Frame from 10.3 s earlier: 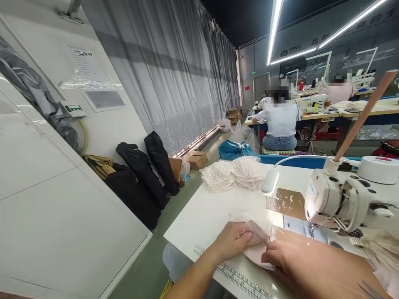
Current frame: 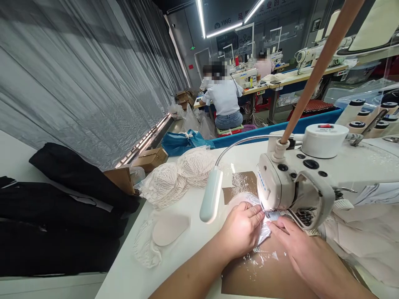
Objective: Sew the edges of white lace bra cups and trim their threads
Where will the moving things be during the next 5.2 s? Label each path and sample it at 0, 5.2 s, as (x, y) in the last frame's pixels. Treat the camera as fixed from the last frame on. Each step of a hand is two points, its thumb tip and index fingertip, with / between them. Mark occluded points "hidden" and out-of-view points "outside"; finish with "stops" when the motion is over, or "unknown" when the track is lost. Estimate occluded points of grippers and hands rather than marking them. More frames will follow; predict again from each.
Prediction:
white lace bra cup with pad: (257, 218) (188, 235)
white lace bra cup with pad: (166, 232) outside
left hand: (263, 224)/(268, 218) outside
right hand: (296, 242)/(268, 223) outside

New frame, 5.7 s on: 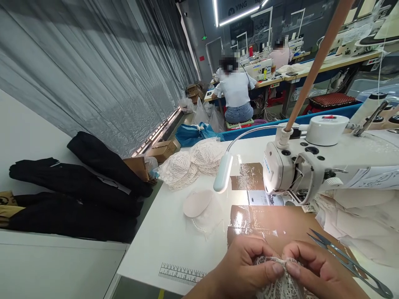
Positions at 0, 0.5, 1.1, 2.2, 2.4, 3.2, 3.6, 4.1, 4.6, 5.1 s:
white lace bra cup with pad: (279, 281) (234, 195) (265, 223) (261, 207) (261, 204) (274, 242) (276, 238) (263, 228) (264, 220) (264, 221)
left hand: (289, 271)/(281, 275) (246, 202)/(242, 215) (275, 219)/(281, 225) (266, 206)/(269, 199) (264, 205)/(268, 196) (269, 238)/(273, 227) (271, 233)/(273, 211) (259, 221)/(271, 205) (264, 223)/(261, 227) (263, 229)/(270, 226)

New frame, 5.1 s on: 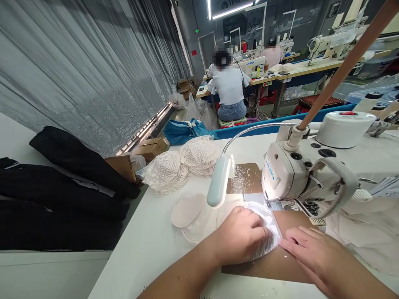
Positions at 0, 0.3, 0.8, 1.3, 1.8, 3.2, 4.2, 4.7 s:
white lace bra cup with pad: (263, 229) (263, 225) (264, 225) (265, 229) (265, 230) (251, 195) (259, 239) (260, 235)
left hand: (263, 240)/(270, 236) (268, 244)/(277, 240) (268, 242)/(276, 238) (266, 245)/(276, 230) (263, 242)/(272, 227) (254, 216)/(267, 206) (268, 224)/(268, 215) (268, 234)/(267, 226)
right hand: (300, 249)/(278, 247) (300, 249)/(281, 251) (301, 247)/(289, 251) (300, 248)/(280, 246) (299, 249)/(278, 246) (295, 227)/(271, 212) (290, 233)/(269, 225) (293, 233)/(271, 222)

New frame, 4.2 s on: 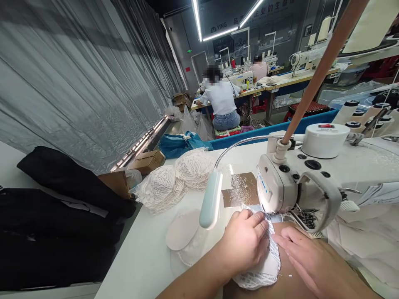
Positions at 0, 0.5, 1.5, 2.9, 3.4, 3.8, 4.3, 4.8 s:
white lace bra cup with pad: (262, 257) (262, 252) (258, 234) (252, 216) (251, 214) (252, 216) stops
left hand: (269, 239)/(268, 229) (270, 251)/(269, 241) (265, 244)/(271, 228) (266, 246)/(270, 235) (270, 252)/(269, 237) (268, 258)/(260, 247) (263, 247)/(256, 246) (264, 249)/(256, 246)
right hand: (293, 247)/(271, 239) (296, 248)/(272, 236) (294, 240)/(270, 227) (298, 245)/(270, 232) (296, 241)/(272, 227) (295, 252)/(277, 250) (292, 253)/(273, 250) (293, 250)/(268, 238)

